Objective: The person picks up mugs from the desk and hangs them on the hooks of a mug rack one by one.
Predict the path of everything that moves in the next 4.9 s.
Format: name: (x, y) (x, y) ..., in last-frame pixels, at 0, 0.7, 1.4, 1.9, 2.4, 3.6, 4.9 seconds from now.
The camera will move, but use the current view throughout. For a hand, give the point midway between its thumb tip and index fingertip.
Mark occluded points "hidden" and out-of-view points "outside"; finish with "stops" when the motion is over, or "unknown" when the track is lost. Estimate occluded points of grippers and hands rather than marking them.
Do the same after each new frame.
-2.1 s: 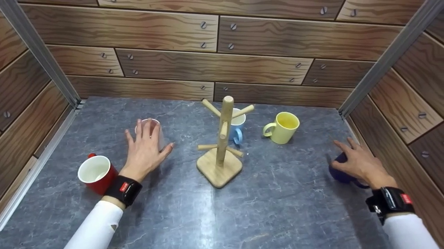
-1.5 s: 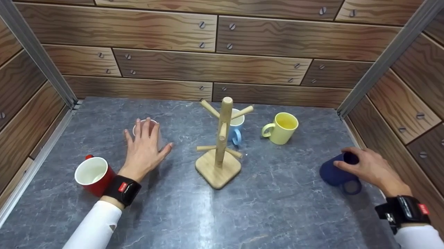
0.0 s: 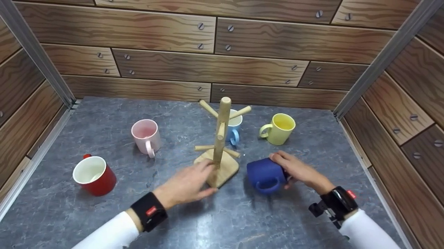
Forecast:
dark blue mug: (265, 174) (252, 176) (249, 180) (247, 181) (245, 173) (241, 166) (235, 163)
left hand: (225, 180) (246, 183) (245, 184) (244, 187) (242, 180) (240, 173) (232, 176)
right hand: (275, 159) (263, 163) (258, 167) (259, 166) (260, 163) (251, 152) (246, 147)

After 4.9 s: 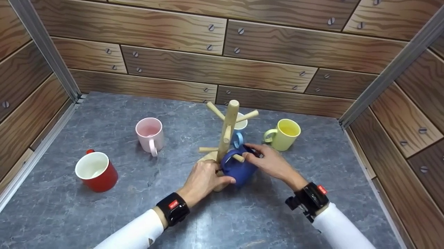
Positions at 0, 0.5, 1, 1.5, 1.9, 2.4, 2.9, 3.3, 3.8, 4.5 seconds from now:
left hand: (235, 180) (233, 179) (230, 174) (218, 164) (205, 154) (213, 146) (233, 138) (234, 138) (235, 137) (239, 134)
right hand: (250, 151) (250, 150) (250, 153) (264, 149) (269, 148) (266, 141) (266, 119) (262, 119) (260, 116) (259, 108)

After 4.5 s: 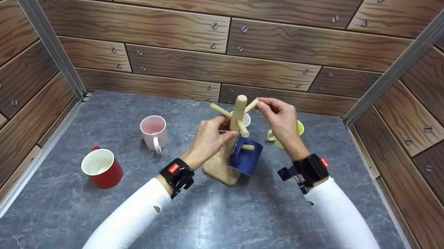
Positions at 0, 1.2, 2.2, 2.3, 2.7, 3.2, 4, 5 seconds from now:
yellow mug: (298, 131) (298, 131) (284, 132) (284, 132) (283, 131) (282, 132) (293, 134) (294, 152)
left hand: (243, 132) (246, 130) (221, 136) (216, 137) (207, 140) (200, 141) (197, 138) (208, 149)
right hand: (262, 106) (294, 119) (292, 127) (292, 127) (290, 127) (289, 126) (302, 129) (308, 145)

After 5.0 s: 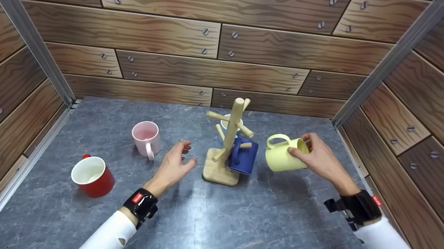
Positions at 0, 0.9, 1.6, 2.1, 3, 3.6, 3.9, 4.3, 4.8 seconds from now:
yellow mug: (285, 155) (264, 175) (246, 184) (232, 183) (223, 178) (221, 177) (222, 177) (222, 175) (219, 172)
left hand: (201, 153) (217, 168) (239, 187) (230, 187) (218, 179) (216, 175) (216, 175) (217, 174) (217, 169)
right hand: (300, 147) (278, 164) (261, 171) (249, 172) (239, 168) (237, 168) stops

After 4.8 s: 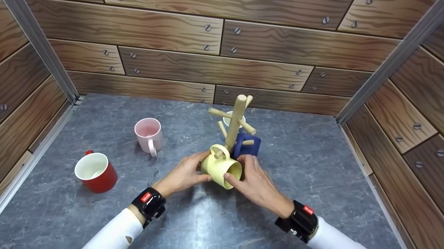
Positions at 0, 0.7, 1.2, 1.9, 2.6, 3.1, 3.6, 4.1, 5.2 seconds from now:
left hand: (219, 166) (212, 161) (205, 160) (203, 149) (222, 135) (239, 131) (241, 132) stops
right hand: (238, 169) (251, 167) (270, 158) (274, 155) (267, 126) (257, 109) (245, 105) stops

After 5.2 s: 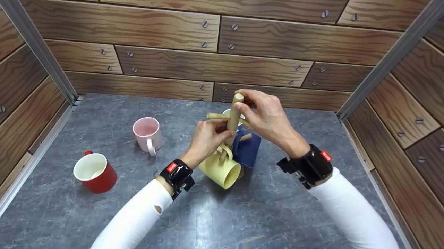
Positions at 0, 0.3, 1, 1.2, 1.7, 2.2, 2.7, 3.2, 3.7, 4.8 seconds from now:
wooden mug rack: (230, 138) (229, 140) (227, 143) (226, 144) (217, 143) (219, 141) (223, 144) (226, 143) stops
left hand: (241, 131) (241, 132) (238, 136) (237, 138) (227, 137) (230, 137) (233, 135) (234, 133) (234, 132) (198, 136)
right hand: (243, 103) (241, 105) (238, 110) (237, 112) (227, 110) (229, 108) (236, 107) (238, 105) (238, 105) (255, 108)

